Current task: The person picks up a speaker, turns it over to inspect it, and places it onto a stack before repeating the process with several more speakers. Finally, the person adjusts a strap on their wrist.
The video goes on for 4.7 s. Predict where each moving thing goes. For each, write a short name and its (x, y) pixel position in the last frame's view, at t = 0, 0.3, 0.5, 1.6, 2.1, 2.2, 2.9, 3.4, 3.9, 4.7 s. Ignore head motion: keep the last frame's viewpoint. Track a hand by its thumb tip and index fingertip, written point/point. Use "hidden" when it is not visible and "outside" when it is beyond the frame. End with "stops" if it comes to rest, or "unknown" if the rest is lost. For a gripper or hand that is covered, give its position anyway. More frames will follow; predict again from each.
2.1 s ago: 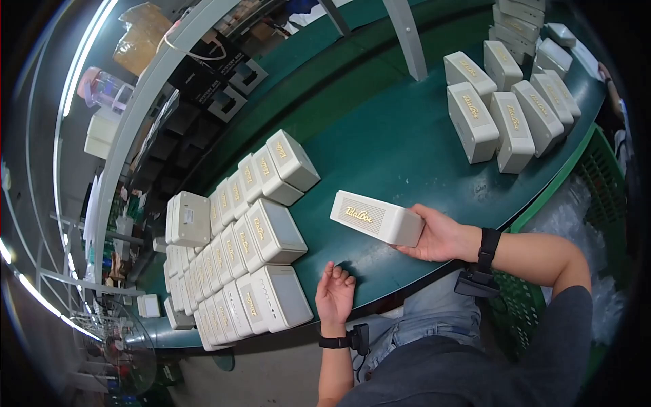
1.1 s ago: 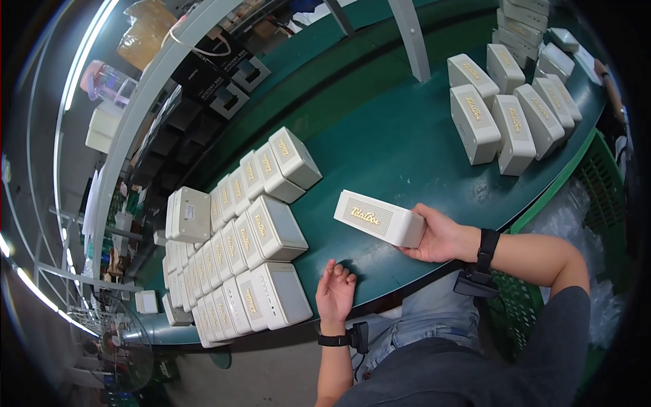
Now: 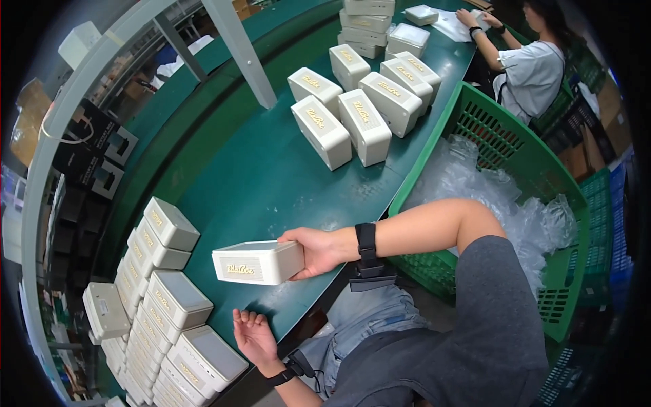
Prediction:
white speaker with gold logo: (258, 261) (258, 262) (257, 260) (252, 260) (252, 267) (250, 269) (261, 294) (263, 322) (276, 313) (259, 318)
left hand: (234, 323)/(235, 311) (233, 322)/(234, 310) (234, 322)/(234, 310) (235, 323)/(235, 311) (235, 323)/(235, 310) (234, 326)/(234, 313) (236, 337)/(229, 305) (262, 353)/(223, 323) (243, 331)/(258, 309) (251, 344)/(224, 325)
right hand: (277, 240)/(271, 255) (277, 240)/(272, 256) (279, 240)/(273, 256) (271, 239)/(264, 257) (269, 246)/(262, 261) (269, 247)/(262, 261) (287, 286)/(271, 256) (316, 307)/(270, 275) (306, 311)/(268, 280) (279, 271)/(285, 303)

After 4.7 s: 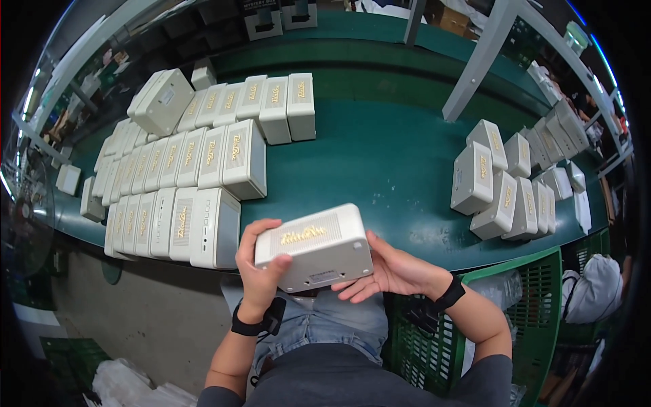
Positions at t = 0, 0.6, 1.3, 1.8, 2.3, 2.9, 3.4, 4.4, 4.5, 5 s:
white speaker with gold logo: (313, 247) (326, 295) (320, 269) (337, 234) (340, 234) (340, 232) (340, 236) (331, 243) stops
left hand: (294, 262)/(274, 222) (317, 286)/(312, 254) (265, 255)/(278, 224) (276, 251)/(287, 233) (271, 245)/(281, 232) (170, 366)/(198, 394) outside (243, 245)/(261, 239) (245, 232)/(263, 224) (253, 217)/(270, 205)
right hand: (370, 231)/(336, 257) (356, 302)/(334, 255) (344, 266)/(329, 243) (354, 227)/(337, 224) (354, 226)/(339, 224) (354, 226)/(341, 220) (356, 229)/(339, 224) (346, 237)/(337, 232) (349, 236)/(340, 233) (344, 239)/(340, 229)

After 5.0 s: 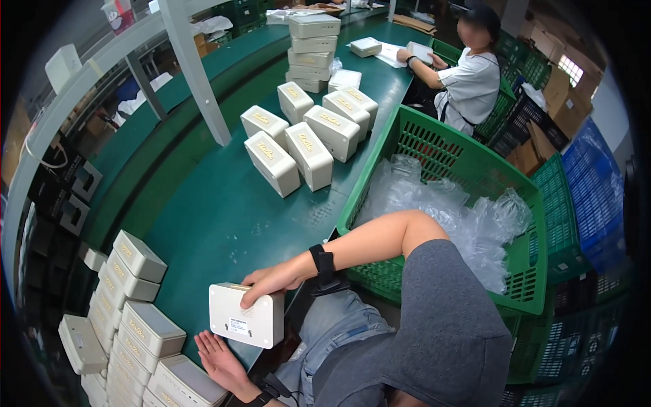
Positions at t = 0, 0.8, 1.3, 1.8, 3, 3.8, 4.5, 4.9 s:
white speaker with gold logo: (246, 314) (247, 319) (241, 300) (279, 69) (281, 108) hidden hidden hidden
white speaker with gold logo: (94, 258) (94, 258) (94, 258) (94, 258) (94, 258) (94, 258) (91, 251) (129, 232)
left hand: (198, 354)/(197, 335) (203, 354)/(200, 335) (206, 354)/(204, 336) (204, 350)/(203, 334) (208, 350)/(206, 336) (219, 344)/(217, 331) (223, 340)/(225, 327) (224, 336)/(225, 324)
right hand: (244, 307)/(243, 299) (253, 322)/(241, 299) (240, 284)/(243, 291) (271, 71)/(279, 63) (260, 101)/(267, 93) (149, 194)/(142, 167) (120, 222)/(124, 197) (166, 176)/(174, 179)

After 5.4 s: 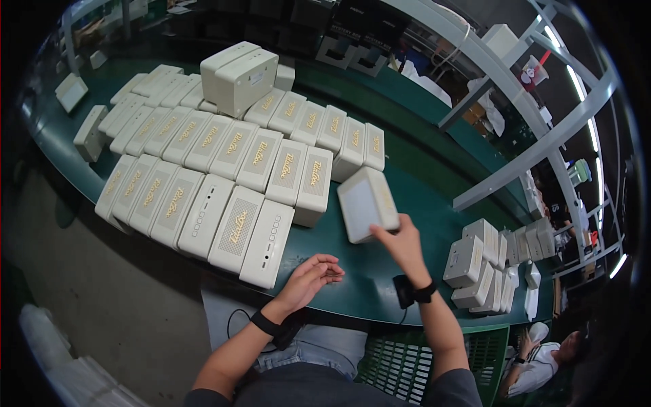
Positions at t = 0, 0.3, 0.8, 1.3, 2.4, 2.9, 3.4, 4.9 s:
white speaker with gold logo: (367, 205) (338, 201) stops
white speaker with gold logo: (285, 76) (285, 76) (285, 76) (291, 78) (453, 219) (396, 260) (355, 278) (321, 288)
left hand: (324, 266)/(336, 261) (323, 264)/(335, 259) (329, 270)/(341, 266) (344, 289)/(356, 286) (324, 269)/(332, 266) (348, 265)/(334, 228) (323, 263)/(321, 248) (309, 272)/(307, 253)
right hand: (374, 228)/(390, 217) (339, 232)/(353, 203) (396, 165)/(399, 148) (304, 79)/(330, 69) (465, 233)/(439, 220) (433, 264)/(405, 250) (381, 323)/(394, 270) (360, 321)/(346, 295)

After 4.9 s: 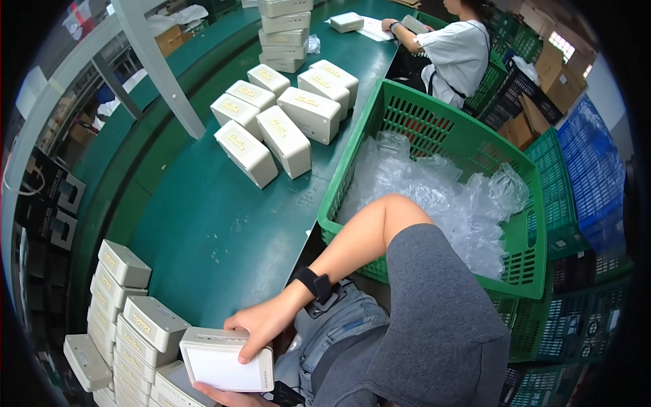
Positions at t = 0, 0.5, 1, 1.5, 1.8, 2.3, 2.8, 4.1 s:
white speaker with gold logo: (227, 359) (237, 360) (239, 363) (227, 345) (234, 346) (219, 344) (250, 354) (229, 264)
left hand: (197, 386)/(196, 360) (197, 393)/(190, 361) (199, 396)/(194, 363) (196, 373)/(196, 342) (201, 363)/(200, 338) (203, 383)/(186, 347) (254, 394)/(195, 348) (244, 371)/(212, 354)
right hand: (247, 360)/(234, 343) (254, 366)/(235, 343) (257, 370)/(238, 346) (261, 349)/(223, 320) (264, 341)/(222, 324) (257, 344)/(214, 321) (229, 317)/(246, 339) (259, 274)/(239, 236)

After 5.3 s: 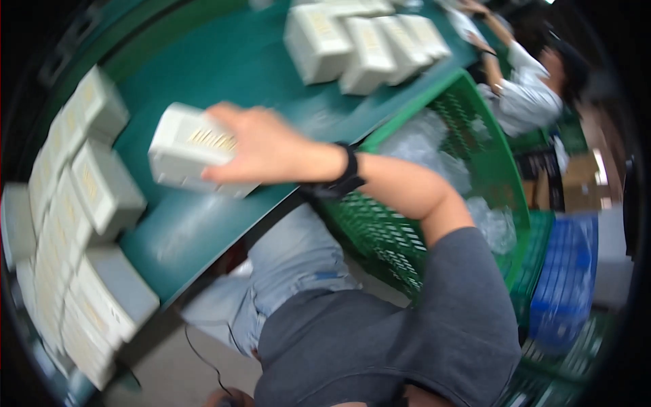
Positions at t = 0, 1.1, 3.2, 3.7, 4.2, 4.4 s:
right hand: (217, 173)/(219, 121) (218, 175)/(214, 126) (216, 181)/(208, 131) (216, 181)/(206, 131) (214, 168)/(209, 111) (217, 173)/(205, 112)

